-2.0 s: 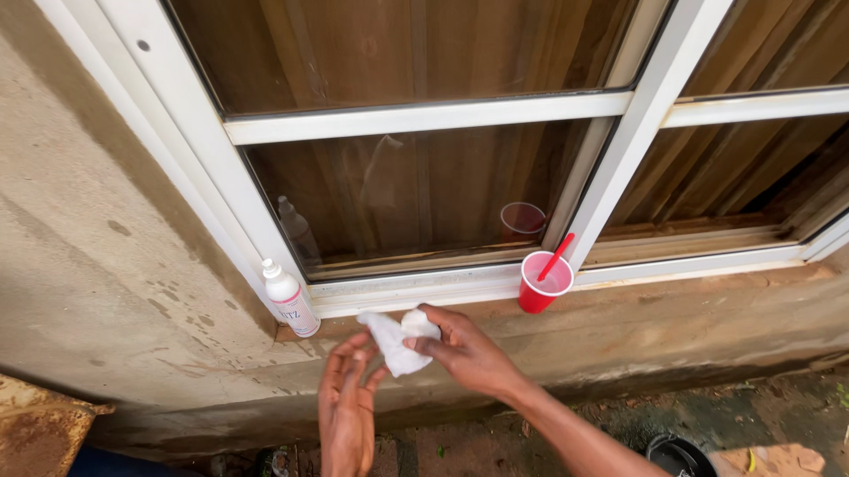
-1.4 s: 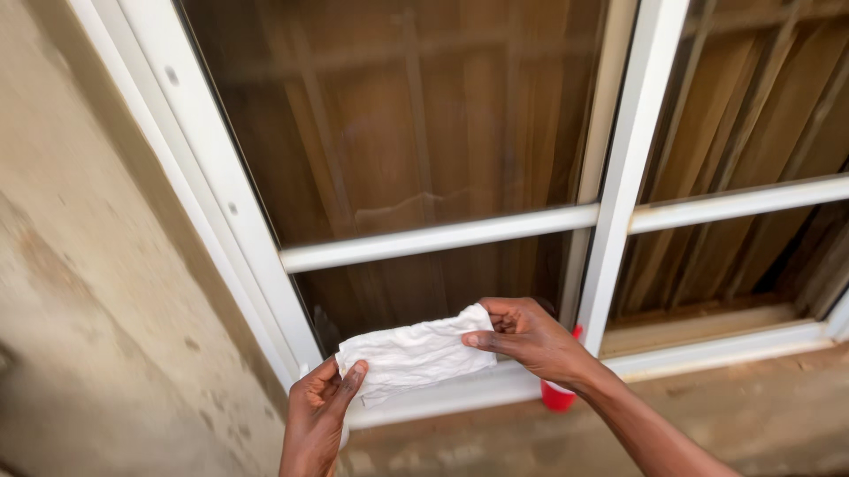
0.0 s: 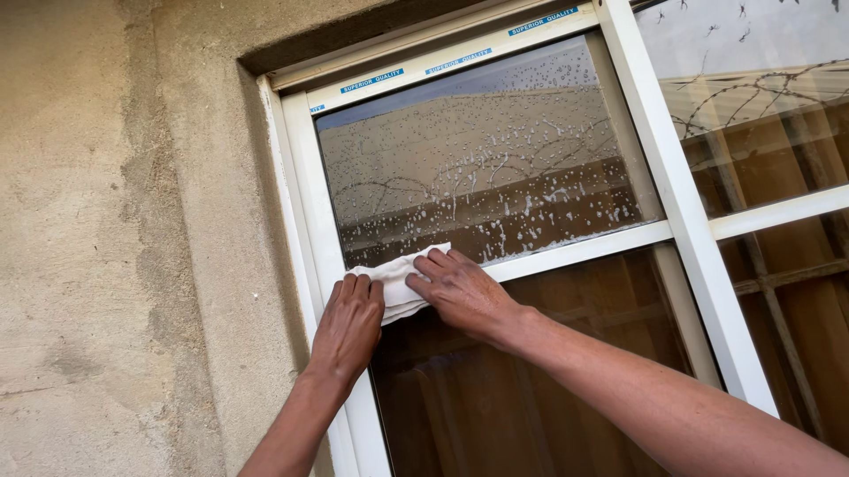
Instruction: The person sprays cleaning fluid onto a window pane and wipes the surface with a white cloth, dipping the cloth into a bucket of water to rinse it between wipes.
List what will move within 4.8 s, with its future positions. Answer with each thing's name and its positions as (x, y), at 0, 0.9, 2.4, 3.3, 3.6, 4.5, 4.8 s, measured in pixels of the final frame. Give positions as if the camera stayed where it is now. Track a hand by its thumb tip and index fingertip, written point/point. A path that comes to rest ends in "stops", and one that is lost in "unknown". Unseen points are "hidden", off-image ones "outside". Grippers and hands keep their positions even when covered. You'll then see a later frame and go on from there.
white cloth: (399, 281) (431, 287) (506, 277) (321, 298) (306, 233) (284, 117) (294, 114)
left hand: (356, 309)/(371, 294) (404, 309)/(405, 301) (503, 327)/(480, 292) (322, 335)/(297, 310) (311, 268)/(280, 241) (280, 148)/(265, 130) (293, 141)/(271, 119)
right hand: (433, 293)/(419, 282) (461, 305)/(445, 286) (516, 331)/(521, 270) (338, 347)/(333, 294) (319, 281)/(317, 234) (296, 156)/(298, 112) (309, 152)/(309, 112)

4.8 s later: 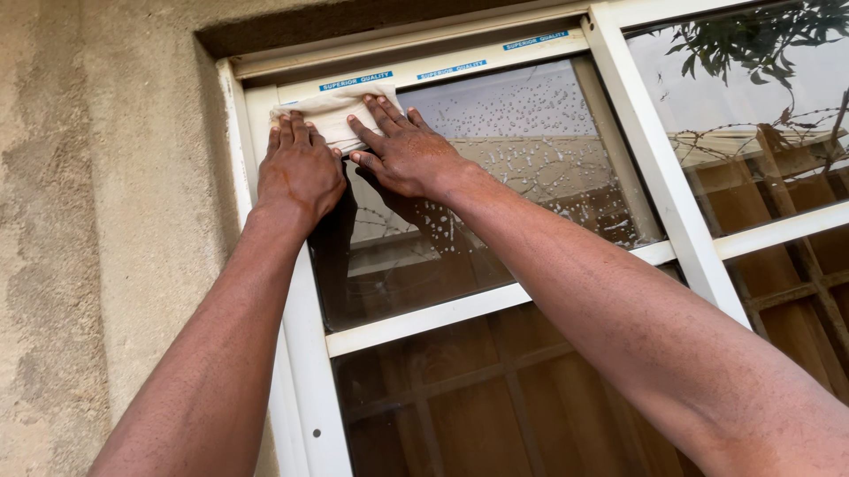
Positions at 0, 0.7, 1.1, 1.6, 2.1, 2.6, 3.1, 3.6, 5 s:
white cloth: (337, 117) (413, 110) (472, 105) (525, 92) (532, 134) (564, 217) (580, 262) (536, 195) (438, 157)
left hand: (333, 146)/(305, 122) (413, 141)/(384, 112) (467, 135)/(445, 109) (516, 136)/(504, 99) (510, 177)/(507, 140) (551, 258)/(533, 222) (569, 314)/(543, 271) (509, 231)/(506, 202) (412, 196)/(414, 166)
right hand: (355, 157)/(351, 117) (443, 140)/(436, 108) (500, 129)/(497, 98) (533, 132)/(553, 82) (537, 173)/(563, 122) (571, 271)/(600, 207) (599, 322)/(623, 252) (549, 253)/(551, 195) (460, 205)/(456, 156)

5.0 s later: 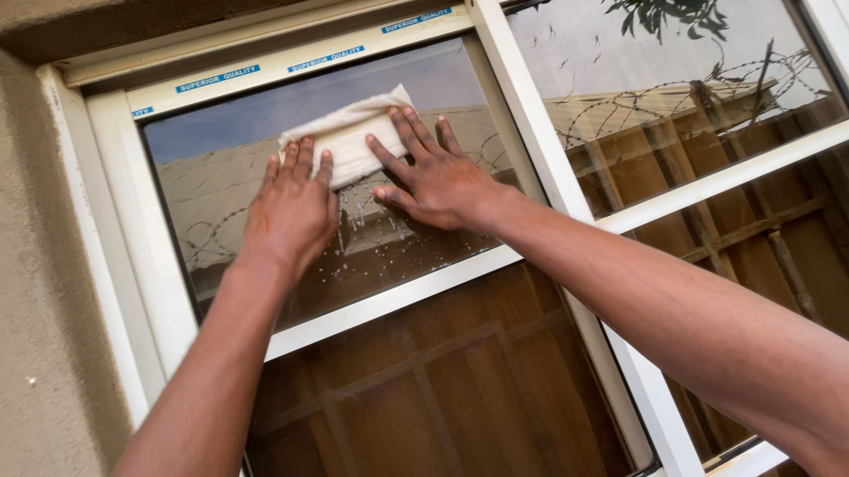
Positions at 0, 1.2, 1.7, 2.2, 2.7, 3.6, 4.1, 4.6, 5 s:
white cloth: (348, 140) (311, 139) (257, 78) (213, 91) (245, 230) (435, 279) (509, 258) (507, 265) (514, 266)
left hand: (324, 185)/(324, 150) (270, 186)/(277, 152) (217, 112)/(221, 105) (173, 135)/(169, 100) (239, 295)/(203, 252) (434, 355)/(398, 299) (509, 319)/(483, 275) (472, 304)/(476, 283) (461, 299)/(473, 281)
right hand: (376, 192)/(368, 138) (339, 196)/(338, 141) (290, 124)/(290, 79) (251, 153)/(246, 99) (284, 299)/(270, 231) (478, 350)/(481, 267) (560, 280)/(547, 246) (558, 247)/(526, 237) (552, 248)/(527, 239)

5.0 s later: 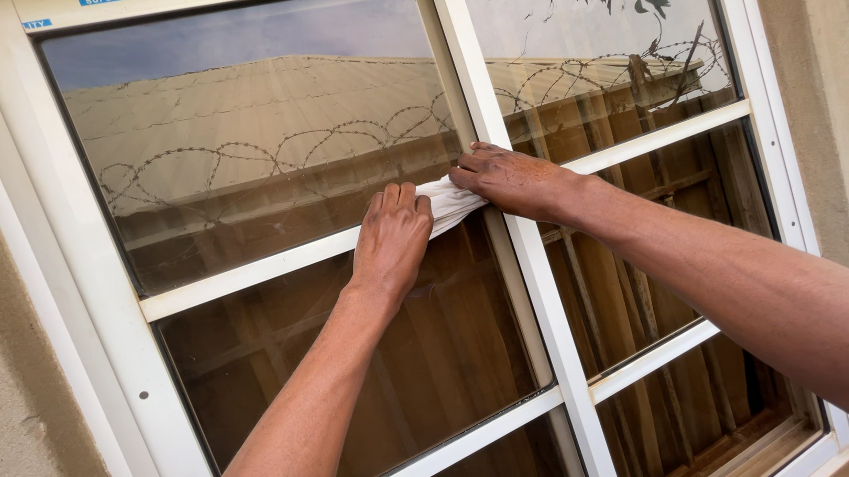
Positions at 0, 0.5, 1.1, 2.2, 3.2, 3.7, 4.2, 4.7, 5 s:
white cloth: (447, 201) (445, 202) (440, 202) (210, 284) (439, 206) (445, 205) (313, 258) (176, 301) (224, 372)
left hand: (398, 230)/(410, 213) (395, 233)/(412, 214) (398, 229)/(409, 220) (110, 339)/(161, 290) (393, 243)/(401, 223) (391, 241)/(404, 223) (236, 302)/(259, 279) (95, 343)/(122, 339) (172, 404)/(190, 392)
right hand: (481, 187)/(461, 178) (481, 198)/(465, 186) (471, 208)/(456, 182) (274, 269)/(255, 256) (485, 200)/(463, 194) (509, 195)/(467, 182) (396, 242)/(353, 235) (258, 280)/(193, 272) (271, 330)/(240, 332)

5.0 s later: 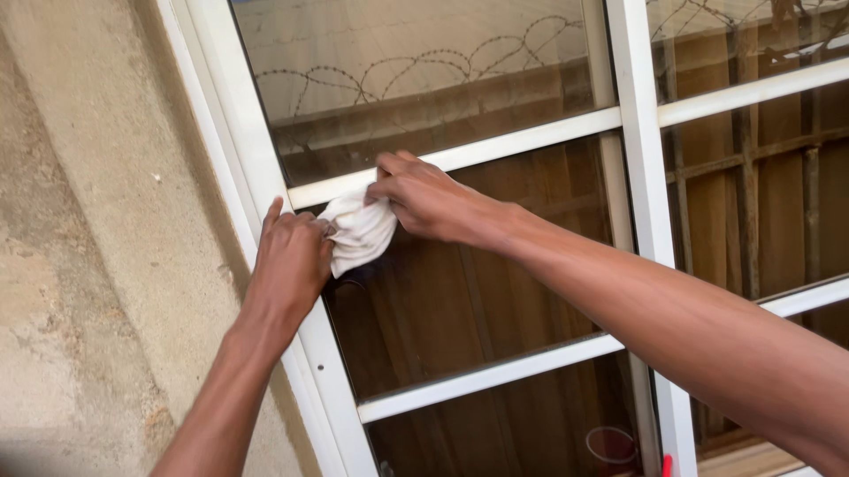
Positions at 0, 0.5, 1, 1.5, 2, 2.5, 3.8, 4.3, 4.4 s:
white cloth: (358, 231) outside outside outside outside (617, 162) outside outside outside
left hand: (321, 246)/(332, 241) outside outside outside outside (554, 268)/(531, 220) outside outside outside
right hand: (397, 205)/(373, 202) outside outside outside outside (605, 188)/(623, 157) outside outside outside

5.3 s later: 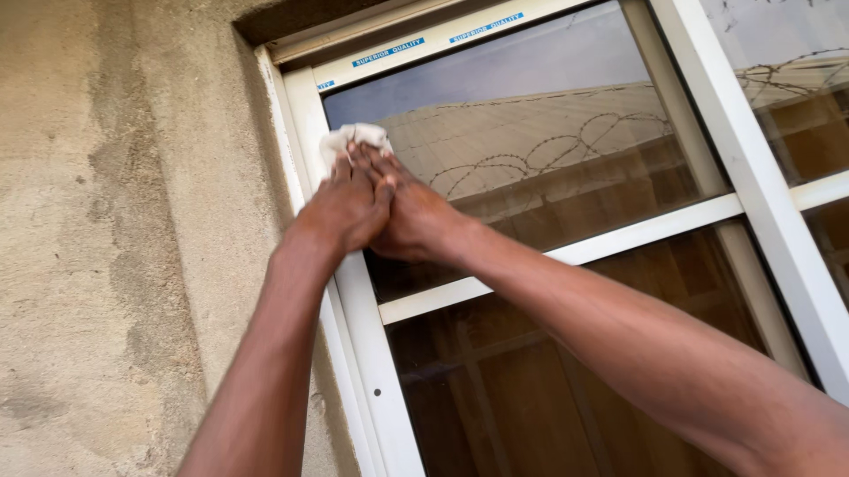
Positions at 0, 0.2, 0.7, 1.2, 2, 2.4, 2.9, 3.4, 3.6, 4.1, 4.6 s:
white cloth: (356, 147) (386, 248) (472, 281) (680, 221) (602, 230) (536, 159) (553, 99) (395, 270) (526, 238) (617, 120) (515, 67)
left hand: (391, 176)/(361, 164) (425, 274)/(387, 262) (489, 292)/(458, 297) (679, 290)/(634, 264) (593, 281)/(566, 239) (499, 244)/(474, 208) (404, 252)/(385, 220) (485, 252)/(459, 224) (476, 283)/(452, 242) (409, 269)/(385, 230) (371, 299)/(351, 270)
right hand: (357, 233)/(351, 156) (395, 312)/(379, 256) (464, 327)/(460, 305) (697, 270)/(682, 224) (596, 285)/(604, 211) (535, 217)/(533, 157) (498, 156)/(524, 94) (429, 332)/(407, 283) (524, 314)/(518, 245) (578, 170)/(600, 105) (456, 106)/(494, 50)

